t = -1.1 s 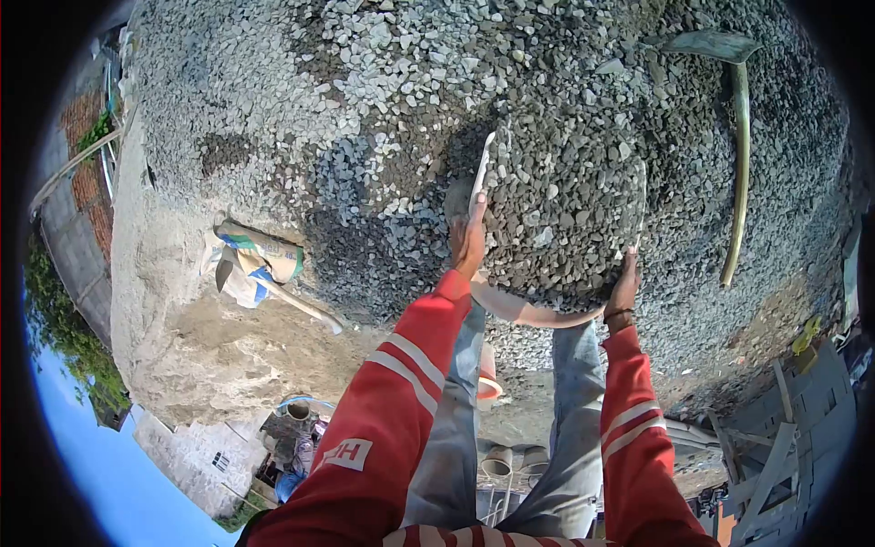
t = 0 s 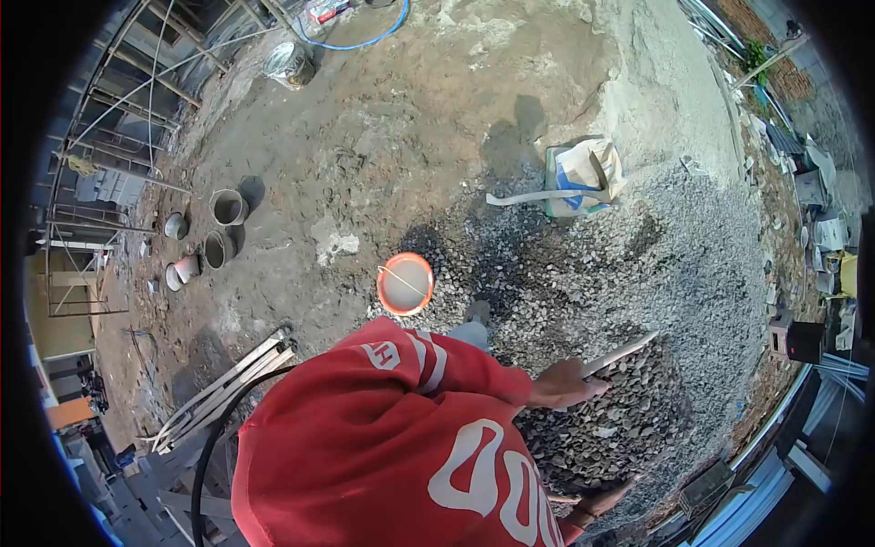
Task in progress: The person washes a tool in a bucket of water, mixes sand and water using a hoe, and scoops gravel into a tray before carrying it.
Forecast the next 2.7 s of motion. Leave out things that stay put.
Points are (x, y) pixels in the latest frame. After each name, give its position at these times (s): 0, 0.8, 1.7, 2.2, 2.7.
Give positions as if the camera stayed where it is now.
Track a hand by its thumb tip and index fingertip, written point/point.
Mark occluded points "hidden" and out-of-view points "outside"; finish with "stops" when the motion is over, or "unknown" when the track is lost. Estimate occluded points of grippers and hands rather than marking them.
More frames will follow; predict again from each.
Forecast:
pinkish plastic scoop tray of gravel: (599, 417) (493, 207) (386, 142) (392, 102) (394, 102)
left hand: (602, 384)/(581, 388) (436, 201)/(446, 218) (360, 185)/(366, 185) (346, 122)/(355, 133) (348, 133)/(364, 140)
right hand: (636, 477)/(629, 461) (562, 170)/(573, 199) (361, 104)/(382, 98) (394, 66)/(417, 73) (390, 65)/(405, 71)

